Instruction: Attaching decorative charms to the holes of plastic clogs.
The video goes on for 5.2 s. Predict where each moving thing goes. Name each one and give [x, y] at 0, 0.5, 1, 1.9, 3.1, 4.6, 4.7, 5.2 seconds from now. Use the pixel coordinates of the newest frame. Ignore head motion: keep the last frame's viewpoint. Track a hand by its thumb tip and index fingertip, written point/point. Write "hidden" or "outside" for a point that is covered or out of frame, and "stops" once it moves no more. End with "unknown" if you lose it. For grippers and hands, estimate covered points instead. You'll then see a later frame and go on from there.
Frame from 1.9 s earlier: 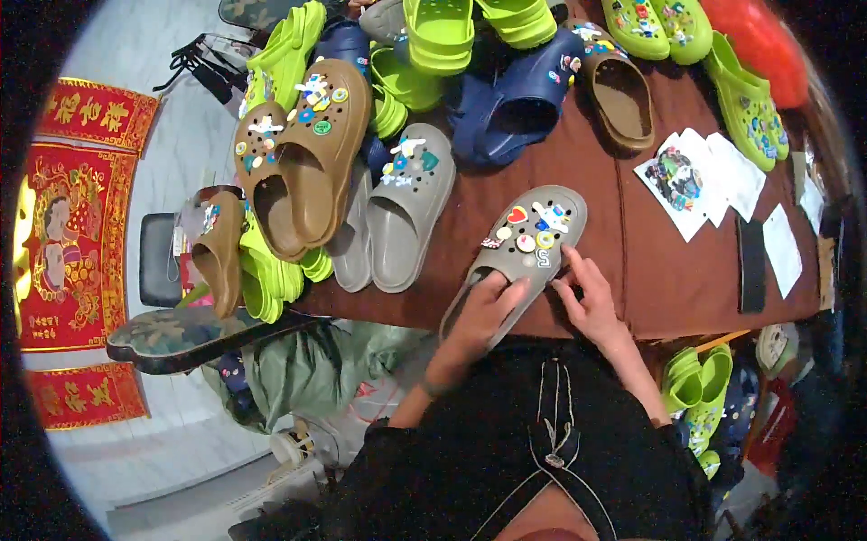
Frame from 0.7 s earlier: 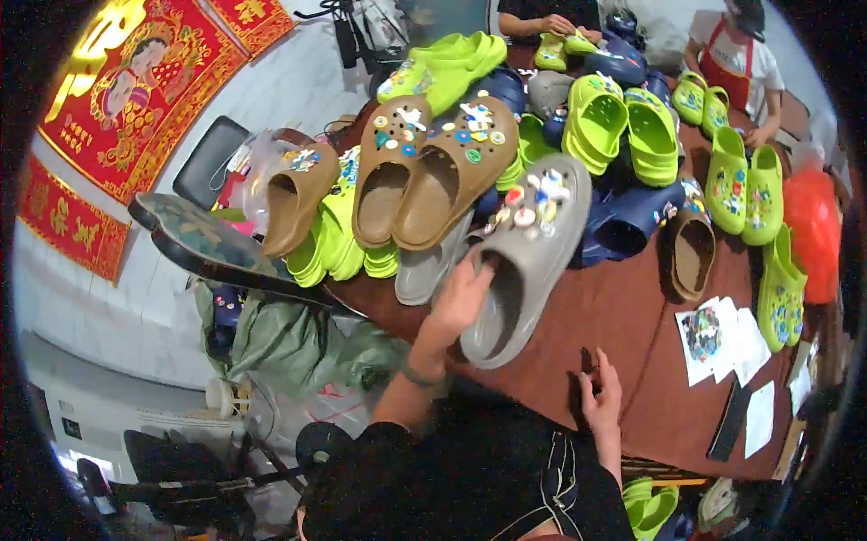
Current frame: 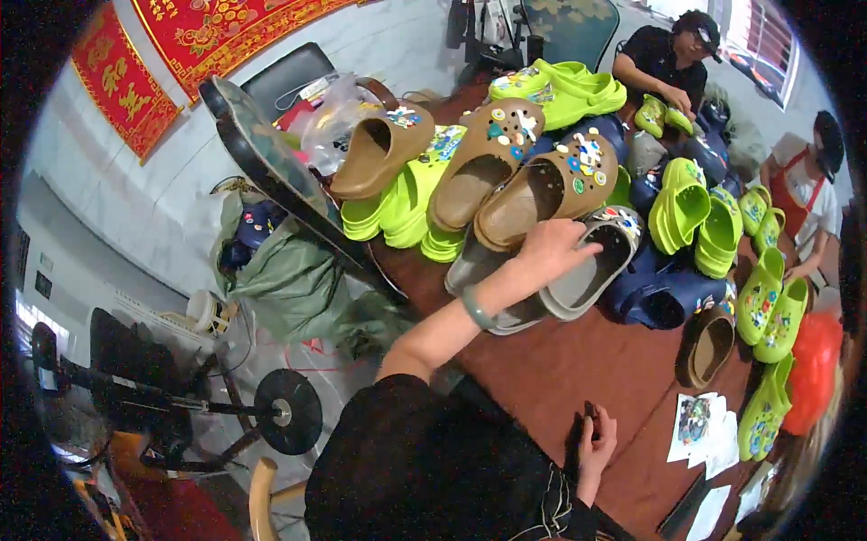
brown clog: [383, 150] [371, 147] [546, 348] [583, 395] [590, 393] stops
white bunny charm: [405, 116] [405, 116] [565, 325] hidden [675, 397] stops
round red and white charm: hidden hidden [536, 310] [600, 374] hidden [653, 411] stops
blue flower charm: hidden hidden [530, 337] [596, 390] hidden hidden hidden hidden
red figure charm: hidden hidden [497, 371] [583, 412] hidden hidden hidden hidden
white and green figure charm: hidden hidden [481, 343] [573, 396] hidden hidden hidden [574, 394]
small dark green charm: hidden hidden [479, 371] [570, 412] hidden hidden hidden hidden
left hand: [588, 242]/[571, 227] [411, 159]/[396, 154] [468, 377]/[481, 350] [585, 372]/[594, 381] [576, 355]/[587, 373] [572, 351]/[581, 370] [572, 352]/[580, 370] [586, 360]/[595, 375]
right hand: [589, 420]/[597, 407] [588, 419]/[594, 407] [592, 414]/[600, 401] [610, 374]/[623, 375] [591, 366]/[598, 364] [590, 386]/[604, 379] [582, 388]/[596, 385] [586, 389]/[599, 391]

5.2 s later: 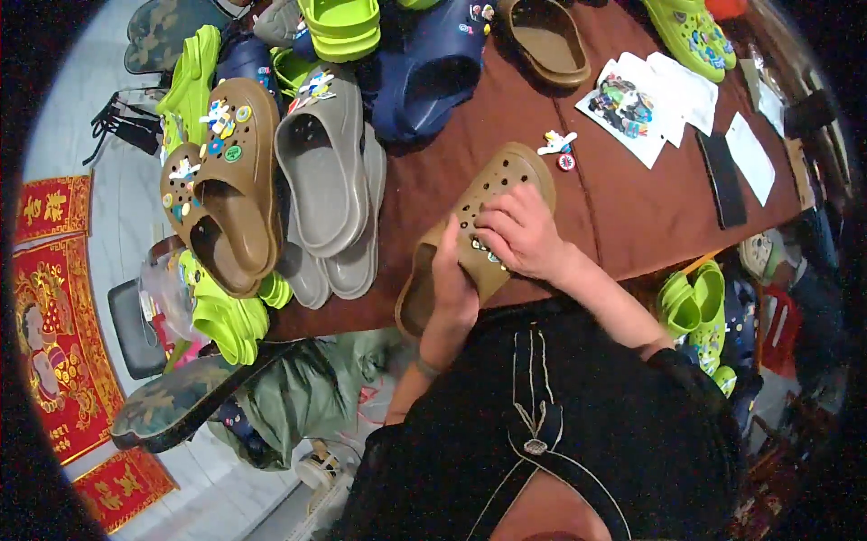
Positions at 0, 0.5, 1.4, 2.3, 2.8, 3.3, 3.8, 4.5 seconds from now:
left hand: [444, 214]/[476, 205] [433, 216]/[468, 200] [424, 216]/[469, 199] [422, 223]/[465, 205] [420, 217]/[460, 199] [423, 217]/[462, 198] [425, 219]/[467, 199] [455, 224]/[467, 214]
right hand: [476, 234]/[488, 221] [473, 221]/[500, 212] [517, 154]/[529, 153] [456, 256]/[487, 245] [461, 240]/[484, 238] [463, 245]/[490, 231] [471, 250]/[498, 242] [471, 248]/[502, 242]

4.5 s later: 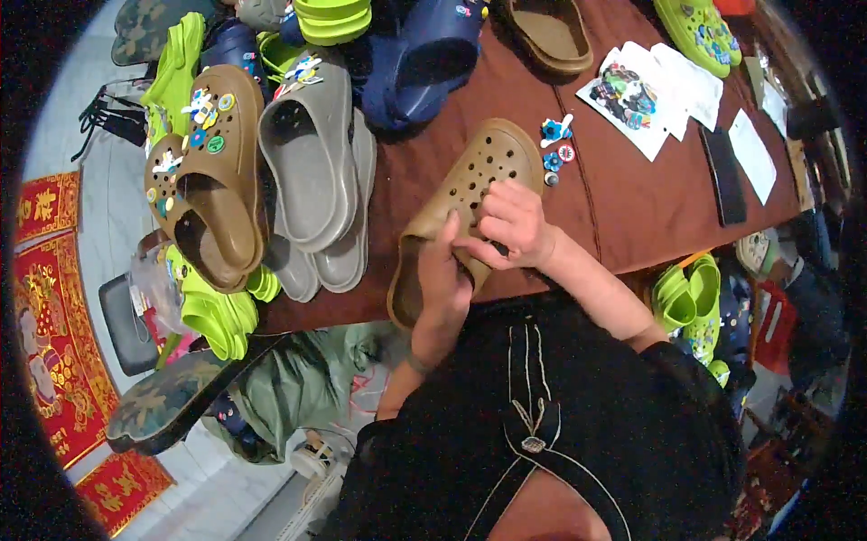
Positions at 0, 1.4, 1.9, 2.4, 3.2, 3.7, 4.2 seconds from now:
brown clog: [465, 220] [449, 205] [448, 205] [440, 228] [437, 234] [437, 235] [438, 219]
white bunny charm: [558, 130] [558, 130] [558, 130] [558, 130] [557, 128] [466, 150] [447, 161]
white and green figure charm: hidden [470, 223] [478, 226] [509, 93] stops
left hand: [448, 214]/[460, 203] [403, 196]/[430, 179] [401, 193]/[429, 179] [405, 225]/[418, 209] [424, 249]/[428, 215] [441, 243]/[442, 206] [430, 243]/[428, 218]
right hand: [464, 240]/[497, 234] [477, 230]/[481, 219] [495, 227]/[496, 222] [573, 132]/[564, 103] [575, 136]/[562, 148] [504, 155]/[497, 134] [464, 204]/[462, 186]

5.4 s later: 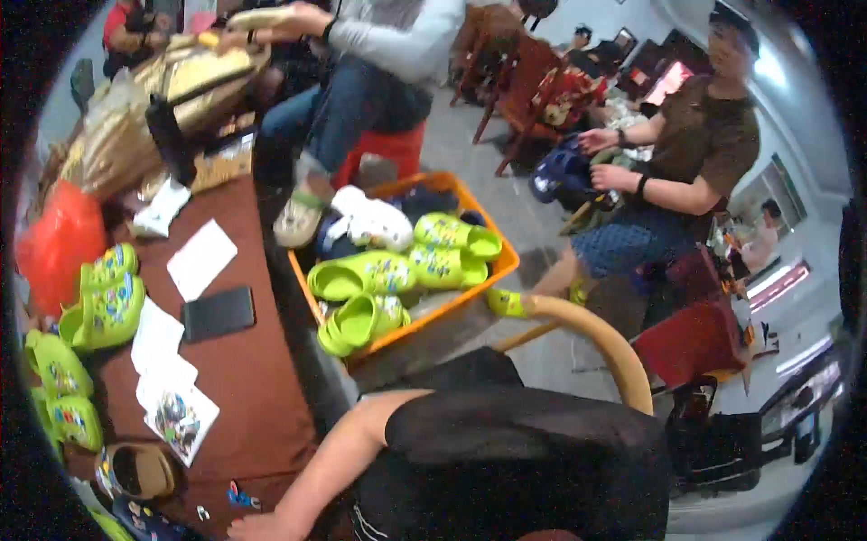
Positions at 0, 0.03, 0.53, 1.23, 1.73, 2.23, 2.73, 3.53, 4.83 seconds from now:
white bunny charm: hidden hidden hidden outside outside [268, 539] outside outside outside
left hand: [309, 503]/[292, 503] [306, 494]/[289, 494] [292, 508]/[273, 503] outside outside outside outside outside outside
right hand: outside outside outside outside/[298, 536] outside/[290, 540] outside outside outside [239, 478]/[228, 477]

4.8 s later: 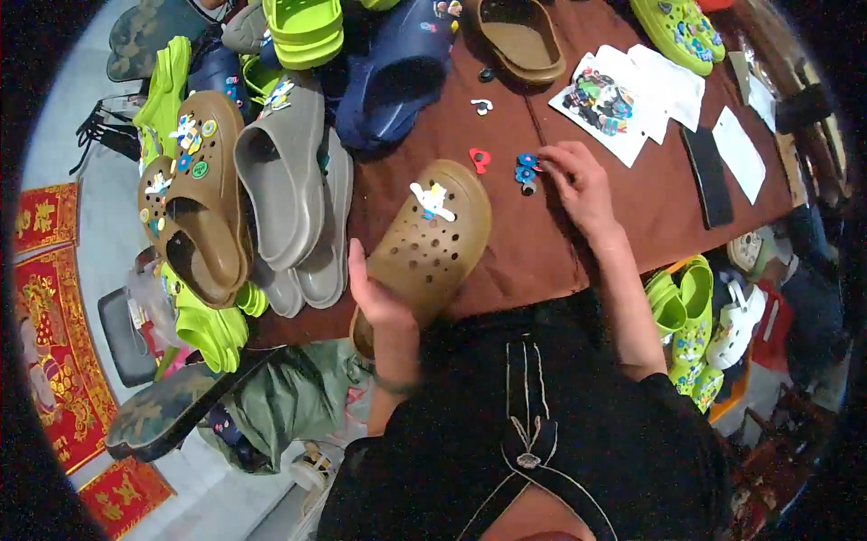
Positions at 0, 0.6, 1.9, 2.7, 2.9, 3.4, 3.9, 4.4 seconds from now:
brown clog: [423, 253] [416, 262] [420, 266] [421, 262] [423, 259] [414, 274] [414, 288] [414, 293]
white bunny charm: [432, 202] [431, 204] [454, 207] [443, 204] [445, 200] [448, 203] [458, 206] hidden
round red and white charm: [539, 165] [534, 178] [476, 246] [465, 241] [469, 239] [473, 248] hidden hidden
blue flower charm: [527, 161] [527, 161] [527, 161] [527, 161] [516, 158] [458, 231] [440, 255] [431, 269]
left hand: [352, 248]/[394, 225] [342, 248]/[402, 224] [418, 260]/[438, 235] [402, 254]/[417, 233] [403, 251]/[418, 234] [429, 268]/[430, 233] [453, 290]/[450, 251] [468, 288]/[469, 255]
right hand: [546, 167]/[545, 153] [535, 184]/[534, 171] [468, 252]/[488, 167] [528, 156]/[534, 141] [520, 162]/[526, 144] [474, 222]/[466, 208] [460, 244]/[451, 224] [448, 246]/[432, 223]

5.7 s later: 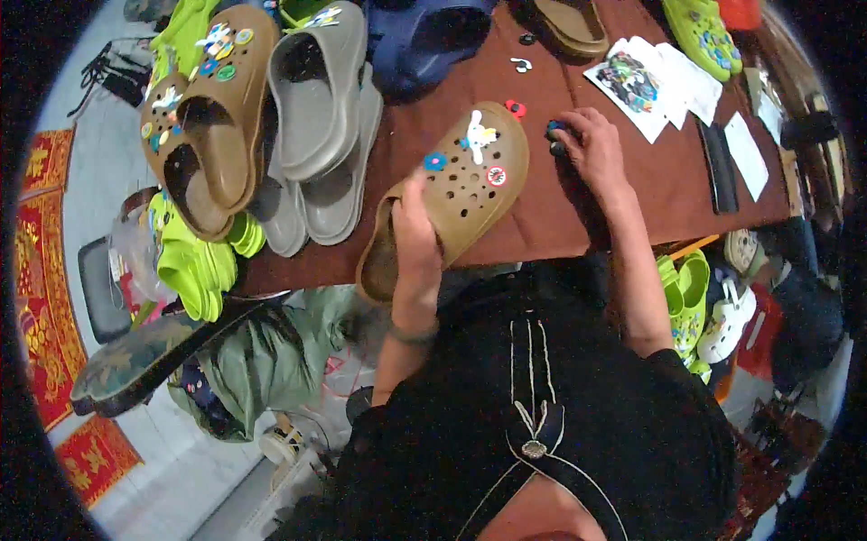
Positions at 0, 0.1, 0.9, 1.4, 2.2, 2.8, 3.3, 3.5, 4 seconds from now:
brown clog: [447, 199] [446, 199] [443, 204] [445, 199] [417, 208] [417, 212] [418, 213] [416, 213] [412, 217]
white bunny charm: [478, 137] [480, 137] [479, 138] [476, 138] [431, 148] stops
round red and white charm: [496, 176] [499, 176] [497, 178] [491, 178] [455, 184] [452, 184] [465, 188] stops
blue flower charm: [435, 162] [438, 162] [437, 161] [432, 161] [392, 179] [392, 178] [402, 189] stops
blue flower charm: [554, 128] [552, 126] [472, 199] [465, 198] [430, 209] [429, 208] [446, 217] [442, 212] [441, 212]
small round gray charm: [557, 149] [557, 149] [557, 149] [557, 149] [557, 149] [557, 149] [554, 152] [530, 171] [443, 235]
left hand: [416, 171]/[447, 162] [411, 169]/[449, 159] [407, 169]/[453, 161] [445, 186]/[452, 185] [431, 217]/[414, 197] [430, 213]/[416, 195] [442, 231]/[414, 199] [435, 220]/[416, 194] [382, 208]/[415, 203]
right hand: [558, 129]/[561, 116] [556, 135]/[559, 121] [502, 221]/[487, 203] [484, 257]/[469, 217] [486, 224]/[464, 202] [502, 198]/[489, 184] [558, 154]/[557, 138] [533, 174]/[531, 161] [452, 238]/[447, 224]

